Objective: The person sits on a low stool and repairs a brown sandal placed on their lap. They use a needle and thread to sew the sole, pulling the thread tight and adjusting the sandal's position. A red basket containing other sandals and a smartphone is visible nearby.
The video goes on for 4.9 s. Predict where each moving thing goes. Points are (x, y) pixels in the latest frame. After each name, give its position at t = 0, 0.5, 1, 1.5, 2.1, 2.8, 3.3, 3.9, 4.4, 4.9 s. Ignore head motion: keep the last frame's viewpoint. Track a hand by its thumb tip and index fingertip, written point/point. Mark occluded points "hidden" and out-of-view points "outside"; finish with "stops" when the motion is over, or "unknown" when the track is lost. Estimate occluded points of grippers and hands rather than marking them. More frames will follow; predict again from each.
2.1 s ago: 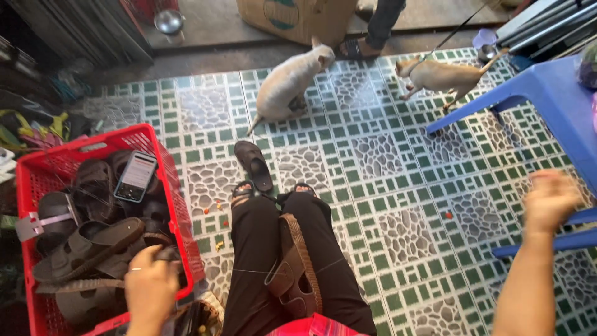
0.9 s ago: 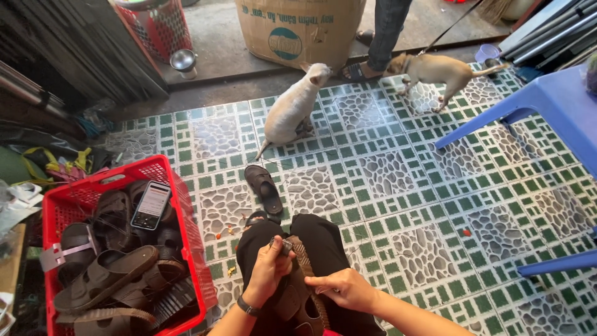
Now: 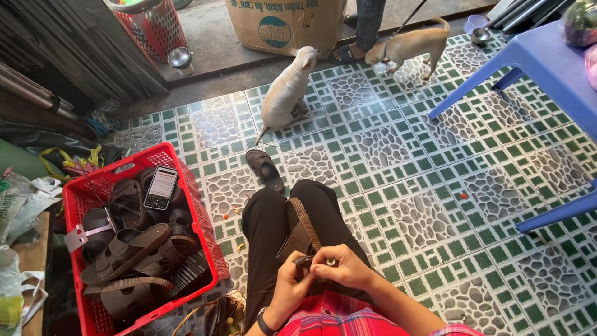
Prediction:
brown sandal: (300, 231) (300, 231) (300, 250) (303, 250) (304, 251) (306, 250) (307, 251) (305, 250) (307, 251) (310, 250)
sewing awl needle: (331, 261) (344, 242) (331, 246) (340, 238) stops
left hand: (316, 268)/(310, 273) (135, 282)/(138, 283) (214, 283)/(212, 287) (282, 229)/(284, 216) (292, 232)/(293, 221) stops
right hand: (313, 268)/(315, 270) (328, 243)/(325, 241) (317, 248)/(315, 248) (327, 238)/(324, 237) stops

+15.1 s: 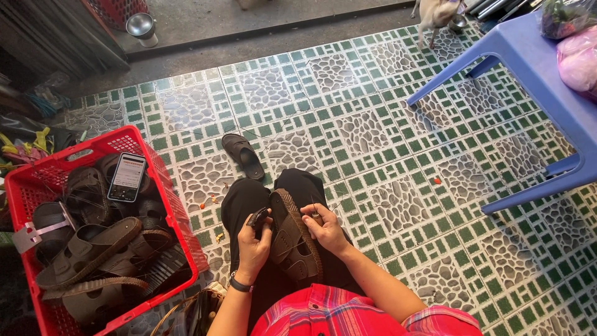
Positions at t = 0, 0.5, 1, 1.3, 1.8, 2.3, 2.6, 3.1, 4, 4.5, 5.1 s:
sewing awl needle: (315, 216) (315, 219) (313, 228) (311, 230) (311, 229) (312, 223) stops
right hand: (305, 218)/(302, 215) (304, 222)/(302, 219) (302, 227)/(299, 225) (300, 230)/(296, 226) (300, 229)/(297, 226) (303, 223)/(298, 219) stops

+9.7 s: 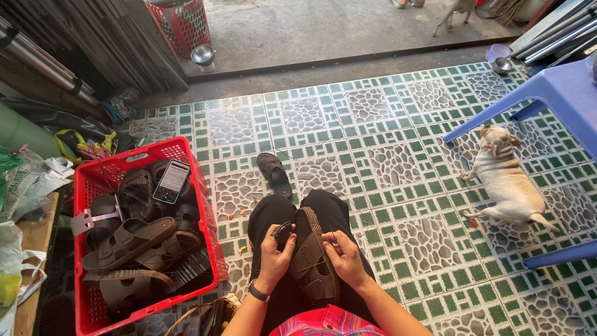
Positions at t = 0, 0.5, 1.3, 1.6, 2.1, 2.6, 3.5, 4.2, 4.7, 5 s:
brown sandal: (312, 257) (311, 257) (312, 258) (312, 253) (312, 239) (316, 246) (310, 262) (308, 267) (303, 264) (301, 266)
sewing awl needle: (335, 245) (335, 245) (334, 246) (337, 253) (341, 260) (335, 266) (324, 278) (322, 287) (317, 285) (313, 287)
thin dark thread: hidden hidden hidden hidden hidden hidden (315, 281) (313, 289) (283, 279) (274, 285)
left hand: (293, 235)/(293, 228) (293, 235)/(293, 229) (293, 236)/(293, 230) (300, 244)/(299, 234) (305, 265)/(307, 250) (298, 272)/(294, 268) (311, 272)/(310, 256) (312, 273)/(303, 272) (308, 297)/(301, 301) (300, 295)/(303, 293)
right hand: (326, 243)/(323, 240) (326, 244)/(322, 240) (326, 246)/(321, 242) (329, 254)/(325, 247) (336, 265)/(331, 254) (347, 277)/(344, 264) (343, 276)/(329, 273) (327, 286)/(332, 284) (324, 285)/(325, 280) (322, 286)/(318, 280)

